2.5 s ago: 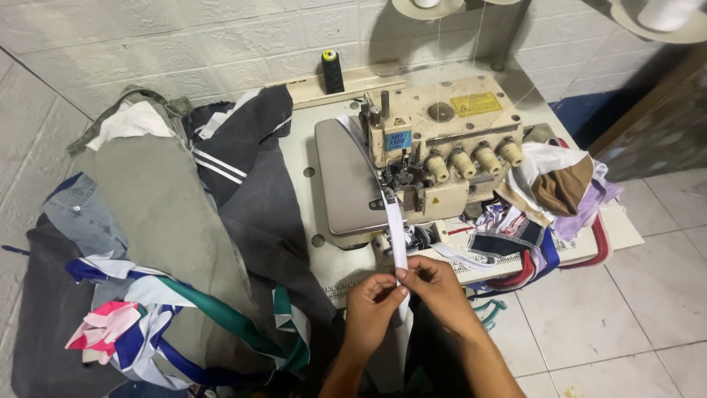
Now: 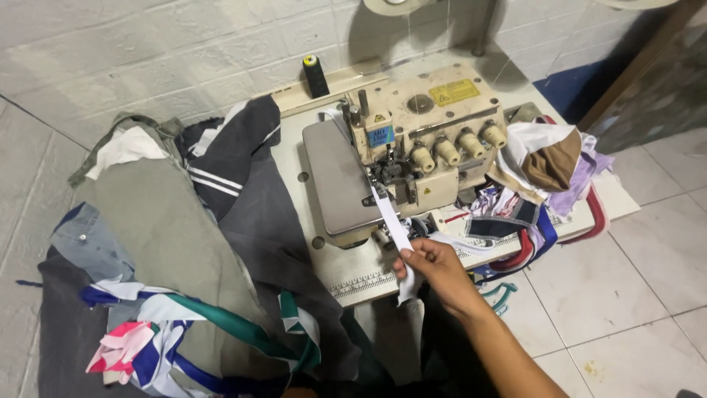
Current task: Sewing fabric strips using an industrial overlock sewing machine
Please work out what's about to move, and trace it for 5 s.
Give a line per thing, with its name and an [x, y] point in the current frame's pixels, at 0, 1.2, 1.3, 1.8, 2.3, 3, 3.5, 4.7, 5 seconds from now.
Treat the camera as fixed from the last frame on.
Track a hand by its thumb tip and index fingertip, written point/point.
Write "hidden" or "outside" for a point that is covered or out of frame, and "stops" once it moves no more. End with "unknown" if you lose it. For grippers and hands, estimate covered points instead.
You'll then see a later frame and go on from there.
left hand: [371, 397]/[369, 395] [415, 282]/[410, 277] [418, 283]/[414, 278] [418, 289]/[419, 287] [410, 285]/[419, 293] [419, 294]/[427, 303] [407, 284]/[400, 276] [411, 294]/[408, 287] [401, 287]/[405, 286]
right hand: [401, 250]/[396, 256] [413, 315]/[415, 318] [411, 319]/[414, 324] [433, 280]/[424, 273] [403, 277]/[400, 280] [408, 275]/[408, 283] [399, 254]/[404, 266] [401, 270]/[399, 281] [399, 256]/[399, 267]

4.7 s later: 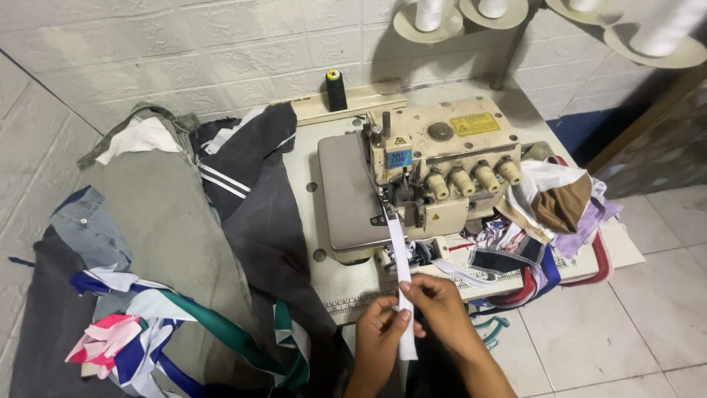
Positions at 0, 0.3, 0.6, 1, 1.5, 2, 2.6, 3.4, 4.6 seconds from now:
left hand: [410, 312]/[406, 305] [399, 304]/[403, 304] [406, 307]/[410, 309] [402, 313]/[396, 298] [406, 334]/[396, 312] [421, 349]/[400, 355] [412, 346]/[418, 349] [419, 358]/[409, 360] [433, 377]/[423, 379]
right hand: [402, 287]/[399, 298] [402, 272]/[400, 283] [413, 278]/[407, 278] [410, 297]/[404, 291] [400, 314]/[397, 315] [399, 323]/[400, 329] [403, 316]/[404, 329] [402, 333]/[402, 337] [418, 346]/[414, 356]

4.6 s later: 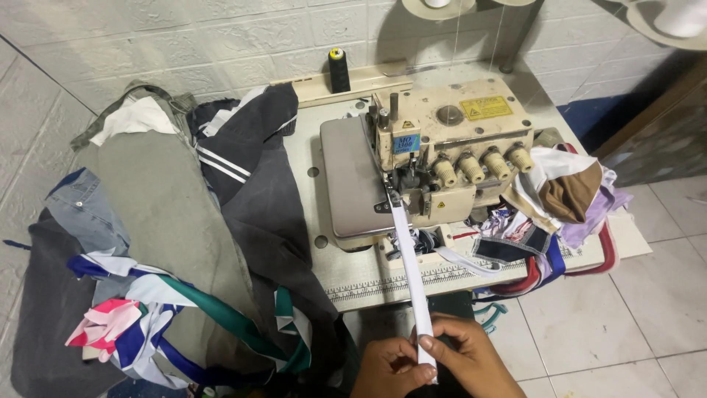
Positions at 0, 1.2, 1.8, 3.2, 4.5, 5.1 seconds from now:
white fabric strip: [402, 230] [403, 222] [403, 219] [377, 168] [332, 141] [358, 138]
left hand: [433, 369]/[423, 370] [352, 149]/[363, 140] [361, 123]/[360, 114] [340, 94]/[336, 99] [272, 117]/[247, 92] [399, 223]/[378, 173]
right hand: [419, 339]/[415, 349] [412, 298]/[409, 312] [412, 290]/[415, 305] [413, 255]/[406, 269] [399, 239]/[398, 256] [400, 244]/[396, 261]

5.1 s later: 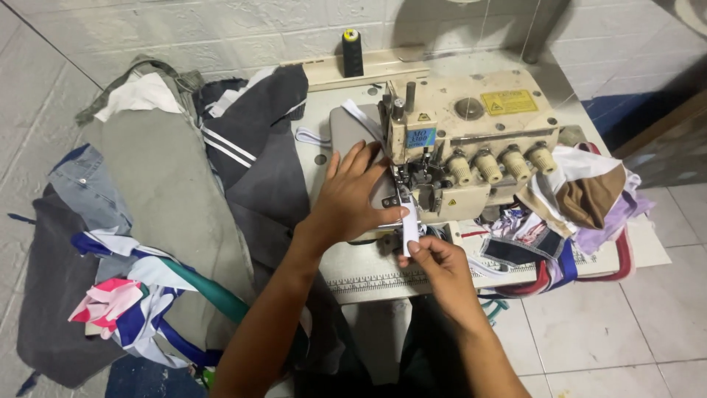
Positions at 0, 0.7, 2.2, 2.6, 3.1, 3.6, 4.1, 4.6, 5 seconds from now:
white fabric strip: [370, 126] [378, 128] [374, 121] [375, 110] [372, 109] [369, 116] [368, 119] [330, 140] [351, 249]
left hand: [407, 216]/[388, 163] [406, 207]/[387, 139] [408, 214]/[382, 161] [362, 151]/[361, 124] [380, 133]/[377, 119] [373, 131]/[367, 129] [369, 131]/[365, 129] [321, 147]/[316, 143] [362, 282]/[365, 266]
right hand: [407, 239]/[402, 256] [409, 228]/[402, 241] [436, 237]/[429, 247] [435, 235]/[429, 245] [434, 235]/[427, 246] [434, 237]/[428, 248] [435, 238]/[429, 249] [436, 239]/[430, 251] [412, 260]/[402, 256]

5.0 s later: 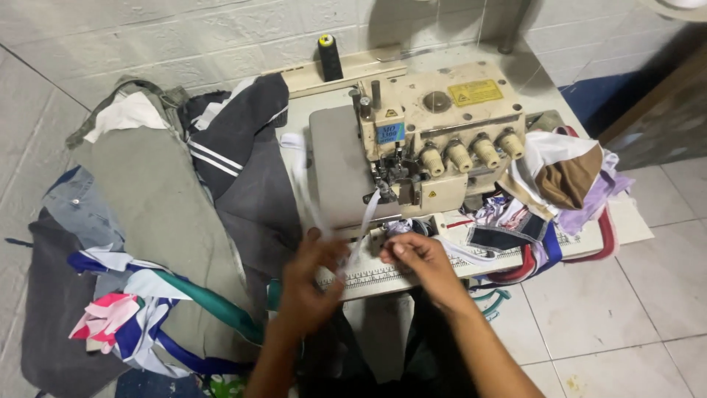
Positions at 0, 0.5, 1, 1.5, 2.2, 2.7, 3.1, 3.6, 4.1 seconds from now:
white fabric strip: [329, 241] [432, 331] [420, 327] [404, 301] [397, 243] [376, 233] [361, 251] [426, 279] [488, 242]
left hand: [343, 273]/[345, 257] [451, 380]/[437, 378] [434, 373]/[423, 373] [392, 305]/[399, 282] [253, 211]/[258, 210] [220, 183]/[225, 175] [122, 212]/[129, 209] [419, 321]/[424, 316] [337, 318]/[338, 314]
right hand: [394, 250]/[385, 247] [455, 217]/[447, 220] [467, 206]/[455, 213] [408, 302]/[414, 314] [490, 271]/[490, 288] [531, 291]/[524, 290] [581, 293]/[576, 293] [427, 320]/[420, 303] [526, 232]/[519, 223]

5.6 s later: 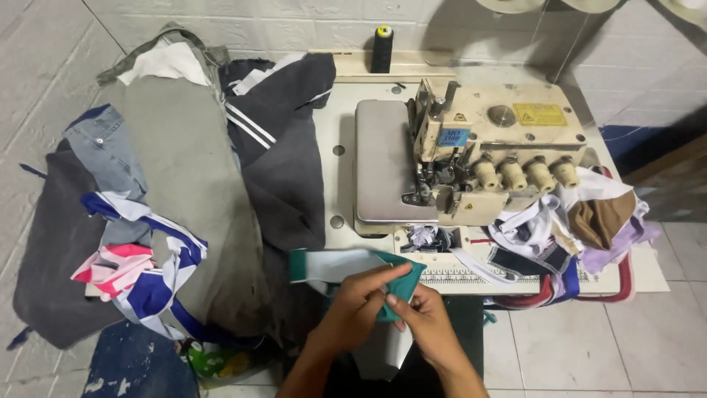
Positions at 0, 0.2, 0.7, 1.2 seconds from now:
teal and pale blue fabric strip: [370, 276] [391, 284] [427, 307] [430, 298]
left hand: [384, 292]/[409, 268] [398, 280]/[403, 244] [430, 294]/[438, 293] [407, 310]/[408, 298]
right hand: [387, 297]/[391, 307] [385, 317]/[393, 331] [422, 325]/[414, 288] [431, 271]/[417, 259]

